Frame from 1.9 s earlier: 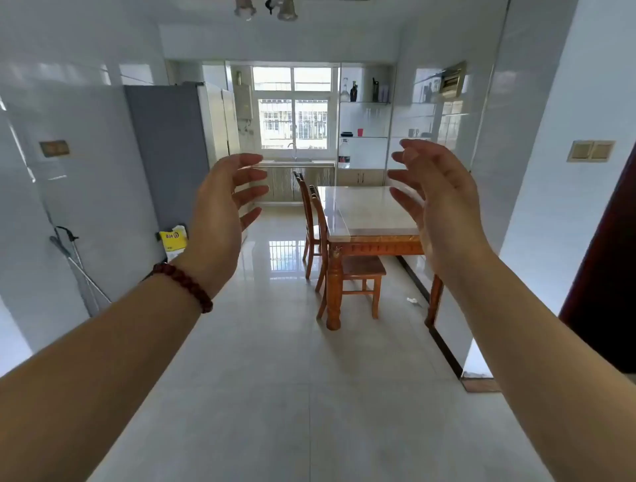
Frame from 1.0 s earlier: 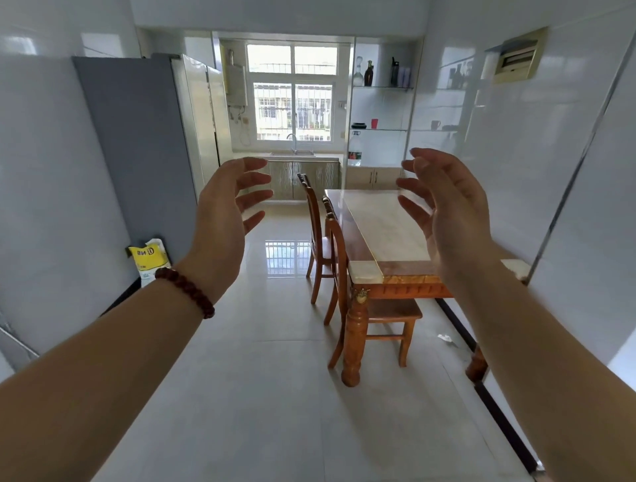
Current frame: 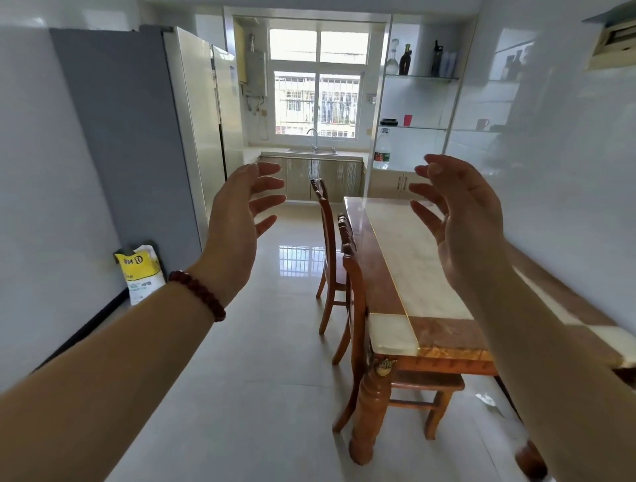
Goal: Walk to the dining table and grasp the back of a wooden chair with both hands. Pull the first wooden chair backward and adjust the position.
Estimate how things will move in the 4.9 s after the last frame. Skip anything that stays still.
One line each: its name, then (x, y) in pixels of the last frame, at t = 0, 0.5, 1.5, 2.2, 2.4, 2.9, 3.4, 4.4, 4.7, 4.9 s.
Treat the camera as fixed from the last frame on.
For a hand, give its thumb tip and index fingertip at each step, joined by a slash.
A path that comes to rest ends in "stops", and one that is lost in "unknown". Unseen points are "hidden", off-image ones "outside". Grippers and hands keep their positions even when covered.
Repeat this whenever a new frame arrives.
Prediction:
left hand: (252, 169)/(281, 170) (224, 137)/(239, 138) (274, 124)/(280, 125) (333, 145)/(334, 144) (341, 166)/(343, 163) (350, 200)/(354, 199) (336, 232)/(352, 229) (340, 231)/(341, 233) (330, 231)/(329, 232) (321, 230)/(322, 232)
right hand: (428, 165)/(425, 160) (313, 138)/(310, 134) (313, 128)/(310, 126) (341, 148)/(344, 148) (345, 164)/(350, 165) (355, 201)/(357, 201) (334, 227)/(353, 229) (340, 242)/(346, 241) (331, 243)/(334, 242) (322, 241)/(324, 240)

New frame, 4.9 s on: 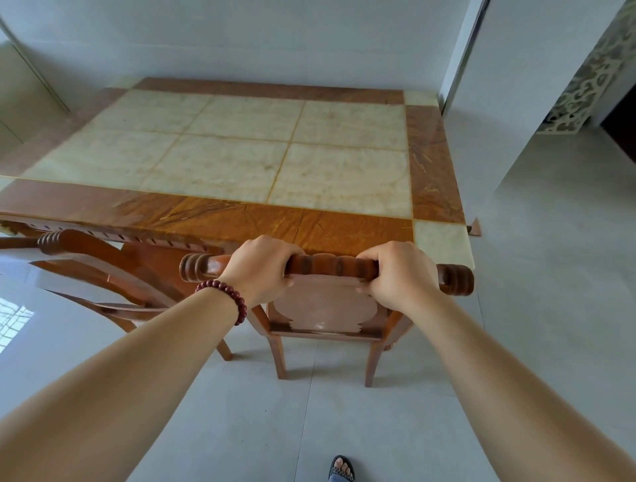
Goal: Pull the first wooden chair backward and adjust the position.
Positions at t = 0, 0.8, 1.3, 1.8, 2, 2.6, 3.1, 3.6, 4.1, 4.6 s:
wooden dining chair: (326, 310) outside outside outside hidden hidden hidden hidden hidden hidden
left hand: (293, 273)/(303, 272) outside outside unknown
right hand: (358, 279)/(350, 271) outside outside unknown

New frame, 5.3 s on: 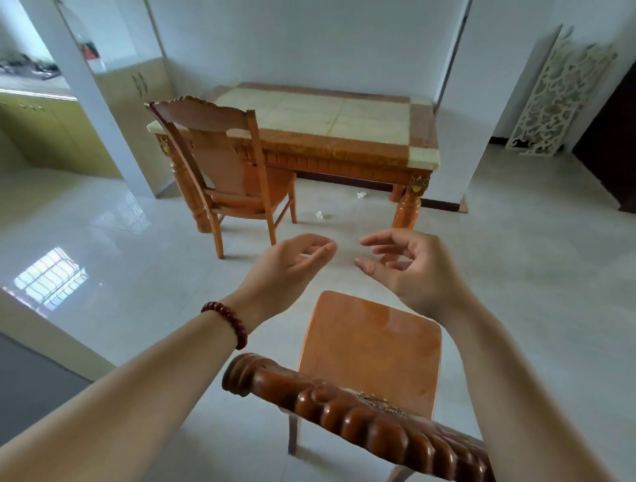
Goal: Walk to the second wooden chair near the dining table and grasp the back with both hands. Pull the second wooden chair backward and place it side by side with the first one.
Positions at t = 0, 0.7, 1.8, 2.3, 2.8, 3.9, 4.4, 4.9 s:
wooden dining chair: (234, 179) (234, 179) (234, 179) (234, 179) (230, 182) (229, 185) (218, 205) (219, 235)
left hand: (337, 244)/(338, 242) (72, 126)/(107, 141) (146, 51)/(153, 53) (180, 83)/(184, 79) (182, 114)/(195, 109) (182, 114)/(191, 116) (157, 130)/(162, 135) (148, 162)/(151, 168)
right hand: (351, 254)/(356, 239) (133, 147)/(140, 136) (178, 62)/(180, 57) (190, 81)/(196, 76) (195, 114)/(206, 110) (202, 113)/(197, 111) (182, 136)/(180, 130) (179, 170)/(174, 162)

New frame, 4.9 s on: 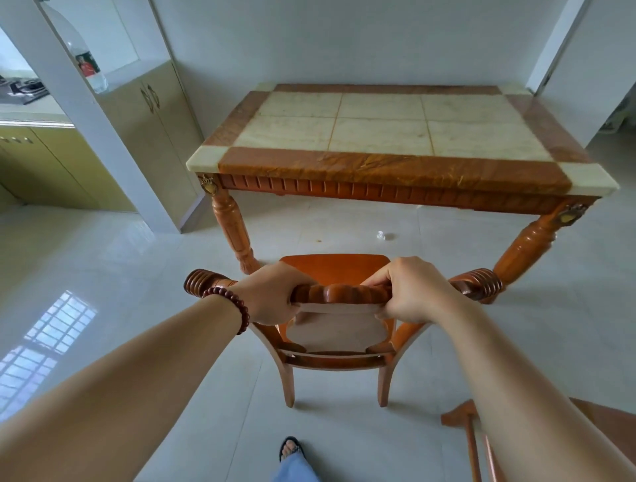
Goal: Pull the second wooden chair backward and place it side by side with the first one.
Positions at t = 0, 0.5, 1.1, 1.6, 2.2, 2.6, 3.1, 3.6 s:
wooden dining chair: (336, 328) (393, 437) outside outside outside outside outside outside
left hand: (304, 298)/(311, 308) outside outside outside outside outside outside outside
right hand: (374, 313)/(353, 293) outside/(476, 480) outside outside outside unknown

